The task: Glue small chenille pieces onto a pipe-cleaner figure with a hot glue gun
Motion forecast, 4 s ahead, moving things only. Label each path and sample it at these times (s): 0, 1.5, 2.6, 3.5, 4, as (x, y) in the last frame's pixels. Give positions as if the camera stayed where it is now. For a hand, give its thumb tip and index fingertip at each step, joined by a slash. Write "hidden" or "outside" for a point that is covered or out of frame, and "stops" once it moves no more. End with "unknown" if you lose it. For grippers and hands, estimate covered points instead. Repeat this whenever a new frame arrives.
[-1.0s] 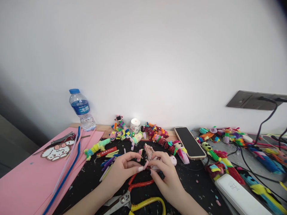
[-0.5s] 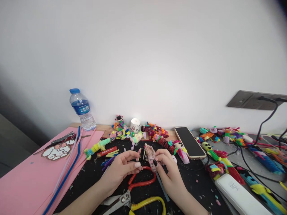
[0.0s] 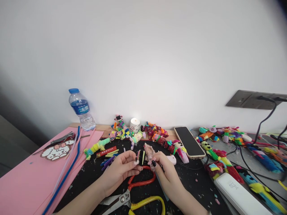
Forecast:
small pink, yellow and black chenille bundle: (142, 158) (145, 165) (145, 164) (145, 165) (145, 167)
left hand: (140, 161)/(135, 160) (146, 170)/(141, 167) (142, 163)/(142, 161) (144, 170)/(143, 163) (142, 172)/(143, 166)
right hand: (155, 161)/(152, 167) (152, 169)/(150, 175) (154, 167)/(148, 160) (152, 169)/(147, 161) (152, 171)/(146, 163)

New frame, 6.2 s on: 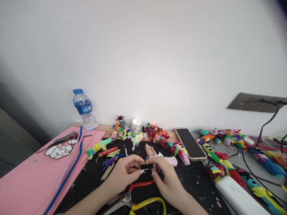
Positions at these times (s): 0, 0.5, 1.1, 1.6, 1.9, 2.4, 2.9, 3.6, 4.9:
small pink, yellow and black chenille bundle: (147, 166) (145, 167) (146, 165) (146, 165) (146, 166) (146, 166) (146, 166) (145, 163) (140, 161)
left hand: (144, 171)/(144, 165) (145, 171)/(144, 166) (143, 171)/(144, 164) (144, 169)/(145, 163) (144, 169)/(144, 163) (144, 169)/(143, 167) (143, 169)/(145, 164) (142, 162)/(143, 157) (140, 163)/(140, 159)
right hand: (155, 171)/(148, 163) (154, 173)/(147, 166) (155, 170)/(147, 162) (154, 169)/(147, 161) (154, 171)/(148, 161) (153, 169)/(147, 166) (154, 170)/(149, 163) (154, 171)/(151, 157) (158, 165)/(151, 158)

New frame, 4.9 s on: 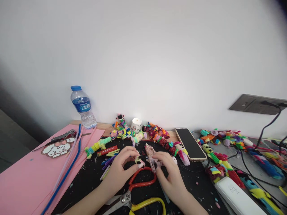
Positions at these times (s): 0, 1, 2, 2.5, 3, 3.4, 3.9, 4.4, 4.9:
red and yellow handled scissors: (127, 200) (128, 200) (174, 170) (155, 159) (152, 164) (152, 164) (152, 165) (155, 160) (153, 163)
small pink, yellow and black chenille bundle: (140, 161) (127, 147) (127, 148) (131, 157) (130, 159) (131, 159) (131, 159) stops
left hand: (140, 164)/(140, 159) (132, 147)/(125, 147) (133, 150)/(131, 145) (139, 158)/(132, 162) (138, 168)/(135, 166) (138, 169)/(136, 168) (137, 168)/(134, 167) (139, 161)/(135, 163) (139, 159)/(135, 165)
right hand: (159, 166)/(152, 159) (144, 212)/(137, 186) (163, 170)/(161, 161) (159, 166)/(157, 156) (159, 172)/(155, 161) (160, 172)/(156, 164) (159, 173)/(156, 167) (159, 168)/(159, 159) (159, 171)/(159, 165)

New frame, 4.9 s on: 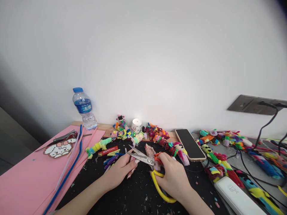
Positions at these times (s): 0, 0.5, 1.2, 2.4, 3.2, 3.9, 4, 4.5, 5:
red and yellow handled scissors: (152, 163) (152, 164) (156, 158) (152, 164) (153, 163) (153, 162) (153, 162) (161, 156) (152, 163)
small pink, yellow and black chenille bundle: (133, 158) (132, 158) (133, 155) (131, 156) (131, 154) (134, 152) (134, 152) (131, 146) (132, 152)
left hand: (139, 159)/(135, 165) (137, 158)/(135, 163) (136, 157)/(136, 161) (135, 155)/(134, 162) (138, 155)/(138, 157) (137, 156)/(134, 152) (137, 156)/(134, 154) (133, 147)/(130, 144) (135, 157)/(130, 151)
right hand: (159, 171)/(159, 165) (160, 172)/(158, 167) (157, 168)/(159, 159) (161, 172)/(160, 169) (160, 171)/(160, 170) (157, 171)/(159, 167) (156, 172)/(160, 168) (160, 163)/(164, 163) (158, 172)/(158, 166)

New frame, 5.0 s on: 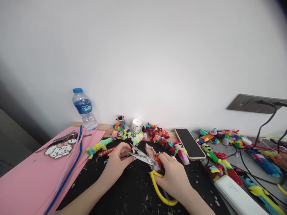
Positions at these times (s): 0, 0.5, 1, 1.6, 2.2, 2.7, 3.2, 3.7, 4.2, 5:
left hand: (135, 157)/(130, 151) (137, 158)/(130, 154) (137, 158)/(129, 155) (134, 158)/(129, 156) (137, 159)/(131, 158) (138, 157)/(128, 157) (138, 158)/(133, 157) (137, 159)/(134, 158) (137, 159)/(133, 159) (138, 157)/(130, 157)
right hand: (159, 171)/(158, 165) (161, 172)/(161, 170) (160, 168)/(164, 172) (156, 174)/(158, 169) (158, 174)/(160, 172) (156, 170)/(160, 163) (157, 170)/(159, 165) (158, 172)/(162, 169) (160, 172)/(161, 171) (156, 171)/(159, 166)

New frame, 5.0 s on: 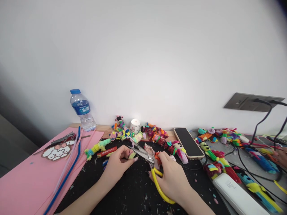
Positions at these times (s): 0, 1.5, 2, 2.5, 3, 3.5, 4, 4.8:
red and yellow handled scissors: (153, 161) (152, 164) (152, 165) (149, 166) (155, 158) (154, 159) (138, 180) (124, 195)
small pink, yellow and black chenille bundle: (132, 154) (133, 154) (133, 152) (125, 143) (132, 149) (125, 143) (128, 144) (137, 170)
left hand: (136, 157)/(128, 157) (135, 158)/(128, 155) (135, 157)/(127, 156) (127, 144)/(121, 143) (132, 152)/(126, 150) (127, 145)/(120, 144) (127, 148)/(126, 145) (134, 159)/(137, 160)
right hand: (155, 170)/(158, 166) (152, 173)/(158, 173) (151, 173)/(159, 176) (156, 174)/(159, 174) (158, 164)/(161, 168) (157, 166)/(158, 165) (147, 189)/(145, 177) (143, 186)/(136, 189)

